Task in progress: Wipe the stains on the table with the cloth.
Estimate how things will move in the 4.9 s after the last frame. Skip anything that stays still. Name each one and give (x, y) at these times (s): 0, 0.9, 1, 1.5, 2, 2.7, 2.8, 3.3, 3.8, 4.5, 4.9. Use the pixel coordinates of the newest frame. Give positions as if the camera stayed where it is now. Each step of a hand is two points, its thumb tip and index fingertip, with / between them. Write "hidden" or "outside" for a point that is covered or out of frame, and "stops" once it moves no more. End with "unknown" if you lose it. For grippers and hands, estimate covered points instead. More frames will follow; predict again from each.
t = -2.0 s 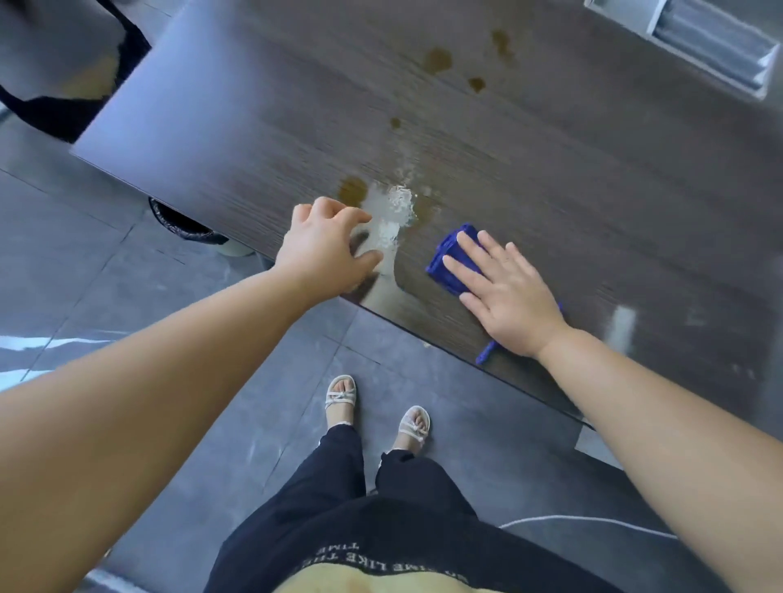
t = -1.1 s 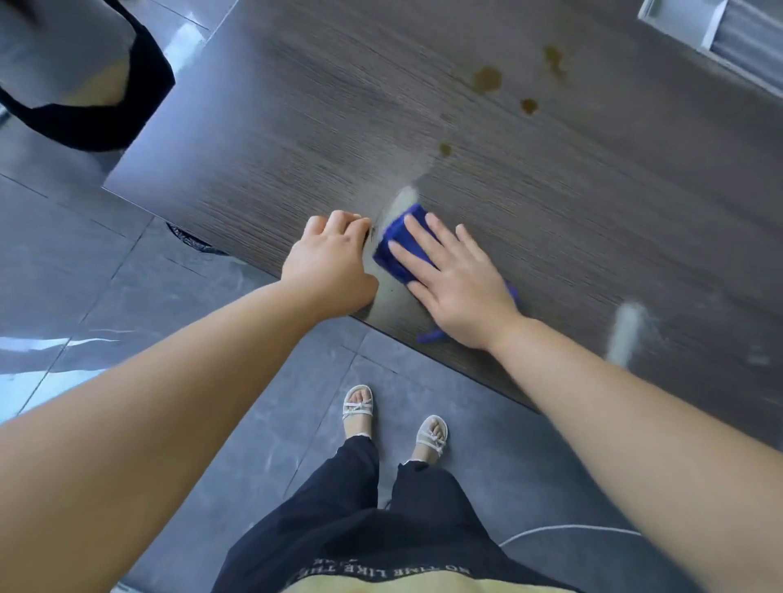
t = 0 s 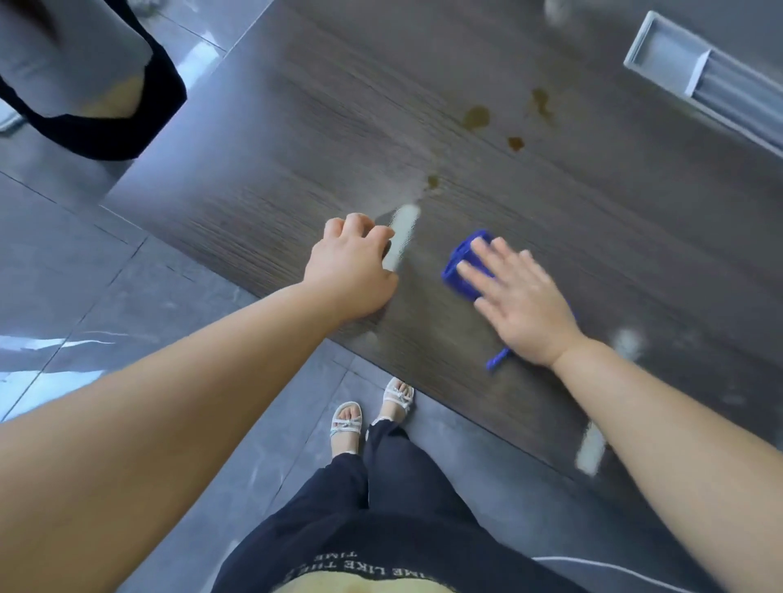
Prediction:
blue cloth: (487, 276) (443, 231) (485, 212) (498, 165) (528, 154) (544, 110) (507, 132) (496, 117) (488, 89) (531, 57) (496, 72)
left hand: (385, 266)/(388, 226) (394, 214)/(386, 176) (396, 204)/(389, 169) (411, 158)/(415, 126) (437, 141)/(439, 115) (445, 158)/(450, 120) (443, 157)/(452, 118) (444, 163)/(454, 117) (446, 163)/(457, 113) (448, 150)/(456, 115) (382, 129)/(393, 115)
right hand: (476, 294)/(461, 260) (437, 254)/(414, 227) (479, 230)/(458, 205) (486, 181)/(478, 151) (514, 164)/(511, 137) (517, 104)/(531, 79) (487, 142)/(483, 117) (482, 133)/(473, 109) (476, 103)/(466, 79) (510, 56)/(522, 27) (482, 80)/(480, 51)

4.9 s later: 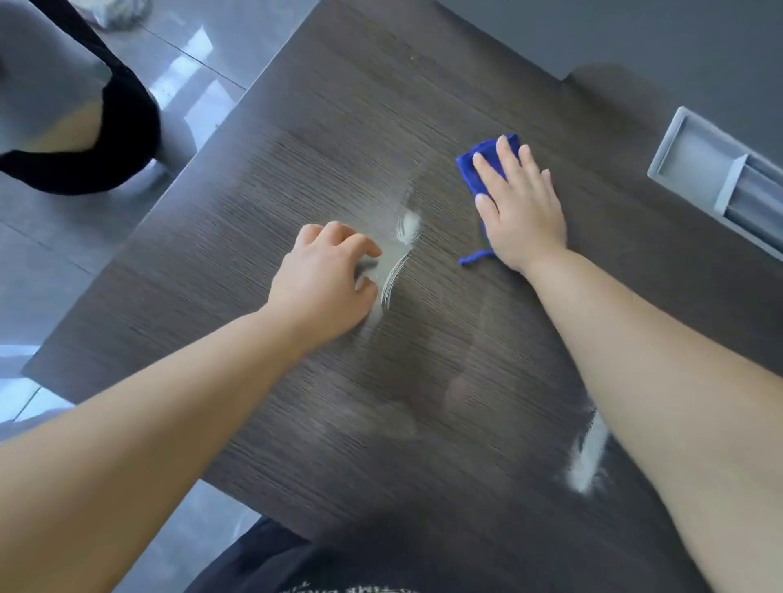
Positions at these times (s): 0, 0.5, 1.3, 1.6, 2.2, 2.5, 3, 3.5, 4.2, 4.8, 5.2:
blue cloth: (499, 183) (469, 240) (334, 417) (446, 366) (452, 431) (421, 509) (464, 546) (532, 565) outside (691, 485) (653, 429)
left hand: (361, 274)/(376, 247) (312, 311)/(324, 274) (284, 433)/(281, 380) (272, 475)/(275, 418) (284, 488)/(289, 444) (322, 499)/(333, 443) (426, 539)/(440, 485) (502, 562)/(499, 510) (553, 553)/(560, 488) (520, 474)/(514, 425) (538, 466)/(532, 413)
right hand: (483, 193)/(482, 156) (448, 256)/(448, 216) (315, 459)/(300, 411) (420, 375)/(430, 329) (413, 431)/(442, 389) (402, 535)/(398, 480) (439, 579)/(435, 522) outside/(502, 536) outside/(720, 569) (658, 477)/(692, 448) (623, 436)/(638, 396)

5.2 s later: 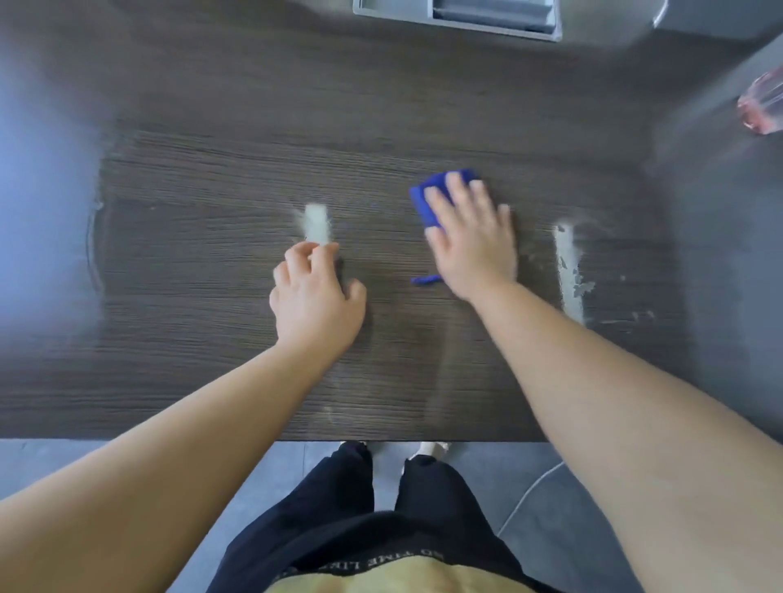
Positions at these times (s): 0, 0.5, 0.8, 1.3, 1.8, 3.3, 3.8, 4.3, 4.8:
blue cloth: (453, 212) (589, 241) (544, 303) (632, 310) (692, 306) (669, 348) (546, 353) (452, 312) (415, 264)
left hand: (348, 277)/(331, 241) (455, 300)/(437, 257) (524, 307)/(510, 262) (597, 299)/(579, 261) (634, 314)/(617, 269) (585, 341)/(568, 294) (469, 344)/(445, 306) (385, 335)/(370, 301) (363, 305)/(348, 280)
right hand: (432, 230)/(432, 194) (566, 249)/(574, 218) (525, 329)/(518, 290) (609, 327)/(609, 290) (667, 321)/(675, 286) (652, 371)/(644, 333) (543, 382)/(524, 343) (448, 344)/(427, 305) (405, 300)/(386, 262)

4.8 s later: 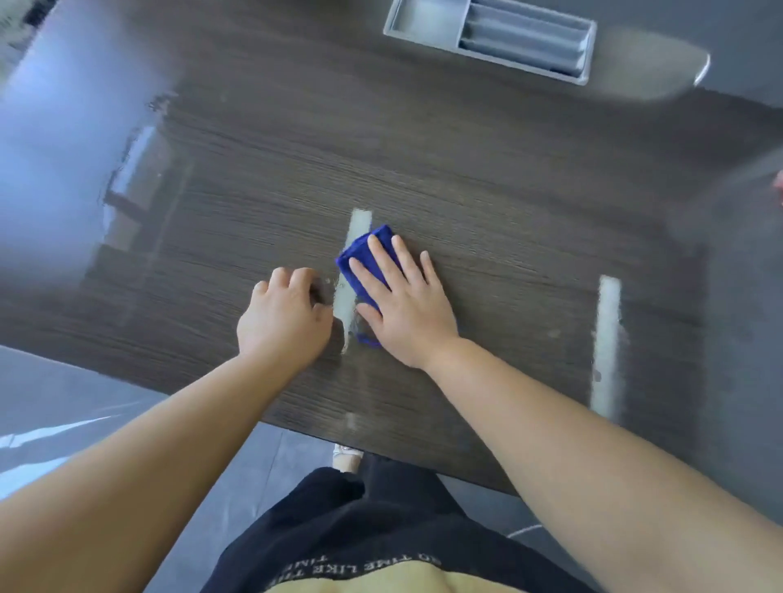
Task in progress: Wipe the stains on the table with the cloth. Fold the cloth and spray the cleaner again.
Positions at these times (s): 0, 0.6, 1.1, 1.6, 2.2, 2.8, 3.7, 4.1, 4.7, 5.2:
blue cloth: (379, 271) (360, 270) (242, 168) (397, 139) (496, 140) (688, 246) (620, 463) (651, 482) outside outside
left hand: (314, 298)/(311, 273) (245, 263)/(241, 231) (170, 244)/(173, 218) (266, 239)/(269, 216) (429, 248)/(432, 225) (555, 327)/(558, 302) (540, 459)/(555, 424) (677, 459)/(630, 418) outside outside
right hand: (360, 303)/(354, 265) (353, 295)/(340, 266) (212, 185)/(216, 145) (375, 146)/(385, 116) (478, 145)/(483, 115) (663, 243)/(683, 215) (604, 472)/(628, 443) (670, 460)/(674, 440) outside outside

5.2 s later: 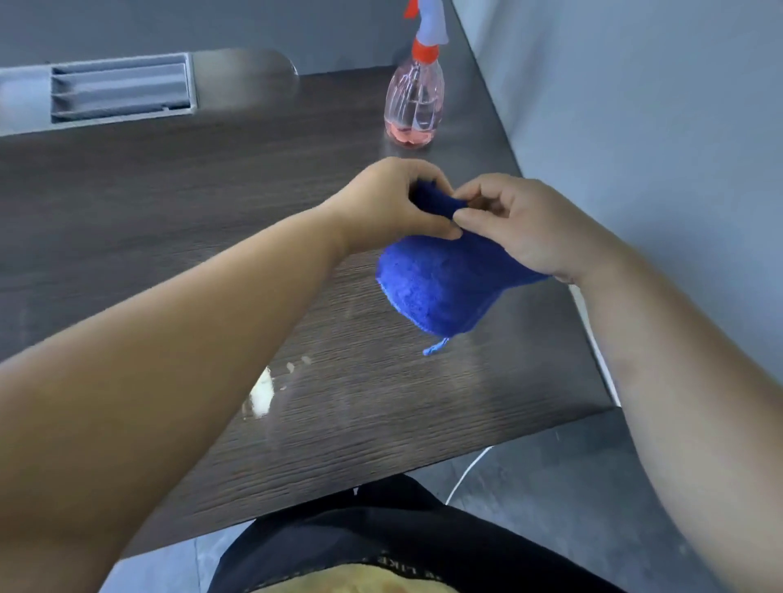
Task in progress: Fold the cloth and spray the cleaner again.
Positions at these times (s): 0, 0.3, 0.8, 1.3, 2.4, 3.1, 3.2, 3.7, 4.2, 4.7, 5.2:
blue cloth: (447, 269) (450, 216) (421, 306) (416, 295) (405, 257) stops
clear pink spray bottle with red trigger: (416, 88) (416, 88) (416, 88) (416, 88) (424, 101) (472, 147) (487, 171) (475, 337) (478, 346) (520, 346) (530, 337)
left hand: (457, 232)/(447, 209) (422, 179)/(417, 173) (386, 311)/(377, 300) (396, 352)/(400, 306) (355, 293)/(315, 215) (345, 284)/(315, 216) (337, 272)/(315, 214) (365, 330)/(367, 257) (362, 337)/(369, 259) (368, 332)/(369, 259) (368, 328)/(368, 259)
right hand: (447, 217)/(442, 205) (496, 221)/(498, 210) (456, 319)/(454, 308) (446, 335)/(442, 311) (405, 114)/(442, 80) (445, 104)/(440, 42) (450, 142)/(423, 72) (403, 277)/(395, 259) (409, 286)/(413, 274) (452, 284)/(447, 269) (472, 276)/(466, 273)

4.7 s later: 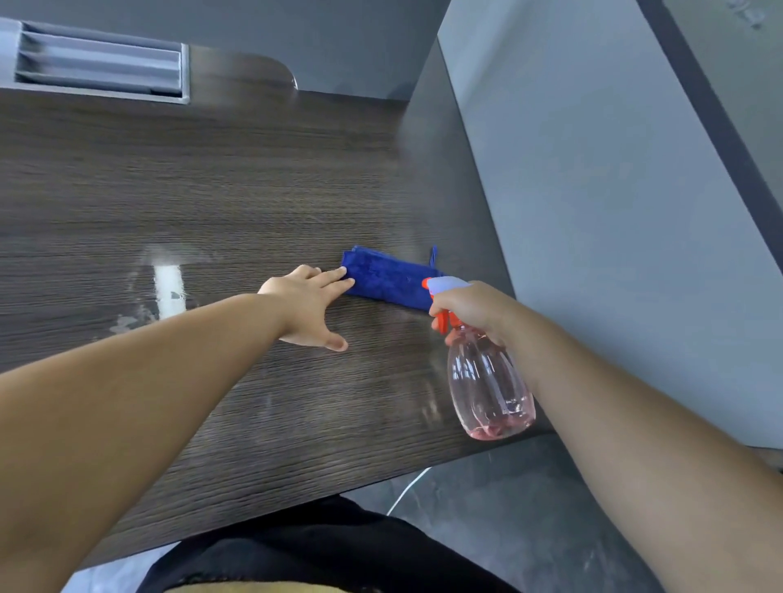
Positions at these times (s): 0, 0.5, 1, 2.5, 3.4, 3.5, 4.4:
clear pink spray bottle with red trigger: (483, 369) (494, 363) (477, 372) (452, 376) (454, 366) (456, 363) (425, 175)
left hand: (349, 345)/(354, 274) (349, 341)/(353, 275) (348, 343)/(353, 274) (348, 344)/(353, 275) (349, 343)/(354, 274) (351, 341)/(354, 276) (326, 316)/(303, 222)
right hand: (432, 308)/(426, 292) (450, 302)/(443, 299) (417, 312)/(409, 284) (399, 314)/(396, 304) (401, 302)/(396, 286) (405, 299)/(399, 289) (421, 138)/(437, 126)

